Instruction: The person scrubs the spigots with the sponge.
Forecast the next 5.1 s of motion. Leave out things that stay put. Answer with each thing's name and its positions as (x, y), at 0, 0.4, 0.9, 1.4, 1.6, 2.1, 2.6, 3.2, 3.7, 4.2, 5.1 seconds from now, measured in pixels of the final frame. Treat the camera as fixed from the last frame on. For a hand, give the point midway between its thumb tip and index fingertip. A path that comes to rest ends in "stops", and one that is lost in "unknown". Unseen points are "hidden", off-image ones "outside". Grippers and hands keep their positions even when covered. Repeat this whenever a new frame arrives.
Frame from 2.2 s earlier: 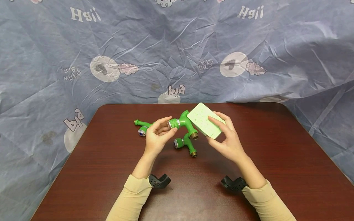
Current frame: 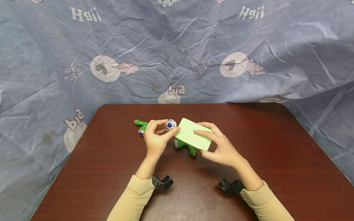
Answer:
light green sponge: (194, 134) (200, 129) (202, 125) (204, 124) (203, 125) (201, 128) (203, 129) (202, 130) (204, 126) (209, 121) (202, 125)
green spigot: (171, 125) (172, 124) (175, 122) (178, 123) (178, 122) (178, 121) (180, 122) stops
right hand: (203, 141) (209, 136) (210, 133) (211, 131) (211, 132) (208, 135) (209, 134) (209, 133) (212, 131) (216, 128) (210, 132)

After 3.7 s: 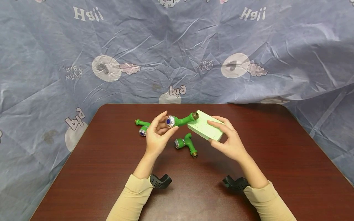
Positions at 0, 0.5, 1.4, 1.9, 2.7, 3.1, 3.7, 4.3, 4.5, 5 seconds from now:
left hand: (176, 121) (177, 123) (178, 125) (176, 124) (178, 125) (182, 129) (183, 129) (177, 121) (178, 121) (181, 124)
right hand: (213, 132) (218, 129) (212, 132) (210, 133) (208, 137) (209, 135) stops

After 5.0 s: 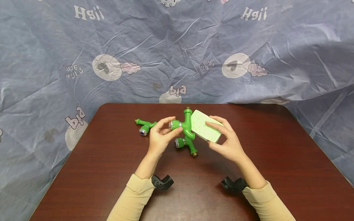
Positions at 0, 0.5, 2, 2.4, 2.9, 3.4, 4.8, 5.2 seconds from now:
light green sponge: (206, 126) (208, 125) (211, 119) (200, 125) (204, 123) (205, 125) (217, 116) (217, 116)
green spigot: (186, 125) (187, 126) (192, 128) (184, 130) (189, 130) (183, 126) (174, 125) (172, 131)
left hand: (182, 124) (182, 126) (187, 130) (187, 131) (188, 131) (184, 127) (169, 125) (166, 130)
right hand: (212, 134) (213, 132) (216, 127) (210, 134) (211, 132) (214, 132) (224, 124) (224, 124)

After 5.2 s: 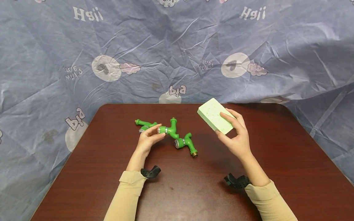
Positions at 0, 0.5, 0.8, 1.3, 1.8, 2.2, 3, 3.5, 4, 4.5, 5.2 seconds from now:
light green sponge: (216, 116) (216, 117) (215, 117) (216, 117) (215, 117) (215, 117) (215, 117) (214, 117) (214, 117) (208, 121) (198, 127)
green spigot: (171, 131) (168, 136) (167, 139) (167, 141) stops
green spigot: (146, 125) (146, 125) (146, 125) (146, 125) (146, 125) (147, 125) (147, 126) (150, 120) (166, 120) (182, 125) (183, 132)
left hand: (166, 130) (163, 133) (163, 136) (161, 138) (146, 124) (144, 126) (146, 129) (146, 124) (159, 123) (175, 126) (186, 131)

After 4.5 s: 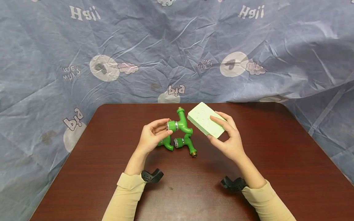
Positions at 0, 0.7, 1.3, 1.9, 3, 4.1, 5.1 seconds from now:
light green sponge: (207, 120) (197, 127) (204, 122) (213, 117) (212, 119) (211, 120) (206, 122)
green spigot: (181, 125) (182, 131) (187, 128) (192, 129) (190, 126) (189, 125) (186, 129)
left hand: (174, 126) (185, 130) (184, 129) (185, 131) (181, 128) (181, 129) (187, 135)
right hand: (214, 128) (205, 134) (212, 130) (219, 124) (220, 127) (219, 128) (215, 131)

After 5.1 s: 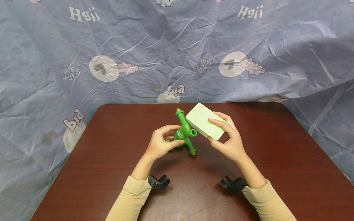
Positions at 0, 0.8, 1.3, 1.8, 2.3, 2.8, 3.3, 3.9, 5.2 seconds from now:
light green sponge: (205, 122) (202, 126) (211, 116) (205, 122) (212, 119) (211, 119) (207, 122) (210, 117) (209, 120)
green spigot: (185, 129) (182, 131) (190, 138) (189, 138) (185, 127) (181, 122) stops
left hand: (186, 135) (184, 134) (191, 141) (189, 140) (185, 133) (178, 127) (177, 124) (176, 126) (175, 122)
right hand: (214, 131) (212, 134) (217, 125) (213, 131) (221, 126) (220, 127) (216, 131) stops

